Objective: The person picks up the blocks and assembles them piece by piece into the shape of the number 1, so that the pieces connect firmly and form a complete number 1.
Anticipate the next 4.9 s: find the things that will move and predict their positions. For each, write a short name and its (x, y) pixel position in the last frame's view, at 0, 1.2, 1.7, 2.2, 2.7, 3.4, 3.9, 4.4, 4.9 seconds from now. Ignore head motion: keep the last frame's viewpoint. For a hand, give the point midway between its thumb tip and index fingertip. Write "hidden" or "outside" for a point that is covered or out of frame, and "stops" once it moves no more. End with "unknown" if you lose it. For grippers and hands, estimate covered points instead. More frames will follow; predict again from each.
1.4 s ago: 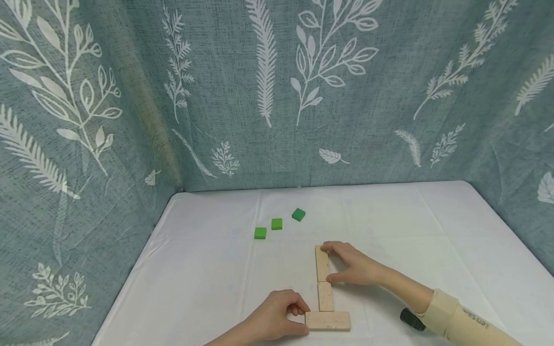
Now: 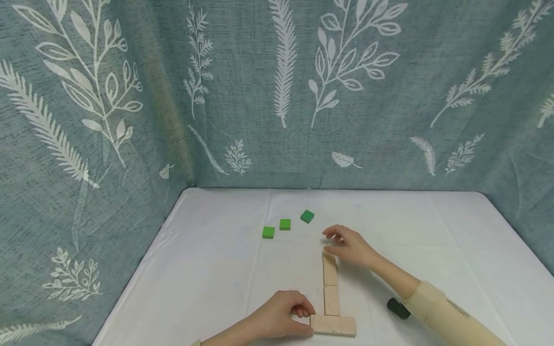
dark green square block: (307, 216) (307, 216) (308, 217) (307, 216) (308, 216) (311, 217) (315, 219) (319, 222) (324, 228)
right hand: (313, 238) (303, 218) (299, 214) (297, 214) (296, 215) (299, 216) (303, 218) (308, 221) (312, 225)

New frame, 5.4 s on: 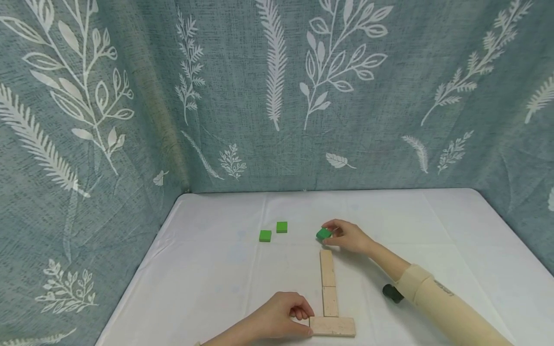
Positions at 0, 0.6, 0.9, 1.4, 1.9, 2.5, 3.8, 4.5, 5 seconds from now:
left hand: (301, 319) (301, 320) (301, 320) (301, 320) (301, 320) (301, 318) (269, 240) (258, 231) (258, 232)

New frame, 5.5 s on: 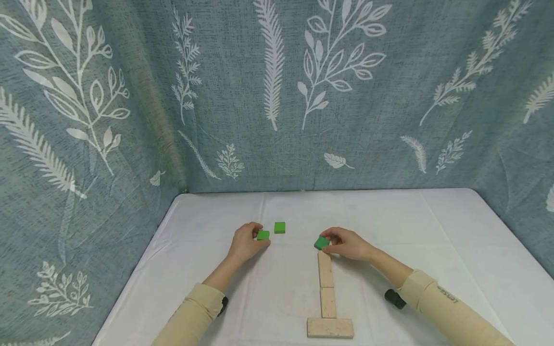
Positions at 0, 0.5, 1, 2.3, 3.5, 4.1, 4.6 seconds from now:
light green square block: (263, 235) (264, 235) (266, 233) (291, 237) (306, 247) stops
left hand: (255, 232) (256, 232) (258, 231) (282, 234) (297, 244) stops

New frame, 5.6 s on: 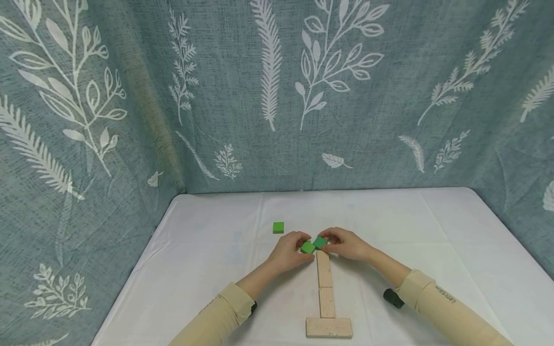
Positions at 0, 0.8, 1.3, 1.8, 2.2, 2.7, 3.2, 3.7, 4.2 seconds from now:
left hand: (301, 244) (294, 233) (286, 227) (275, 220) (271, 220) (270, 220) (270, 223) (270, 222) (270, 218)

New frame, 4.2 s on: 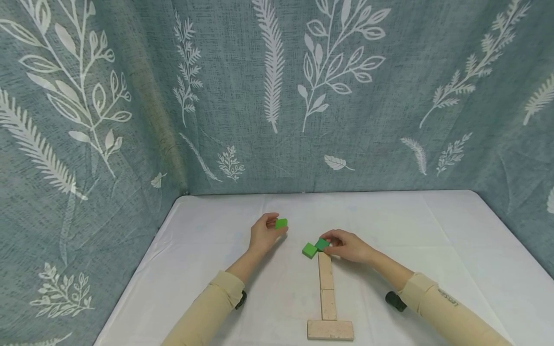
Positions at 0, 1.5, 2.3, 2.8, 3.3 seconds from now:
light green square block: (281, 224) (288, 234) (294, 245) (296, 250) (297, 254)
left hand: (272, 220) (278, 229) (285, 241) (288, 247) (289, 251)

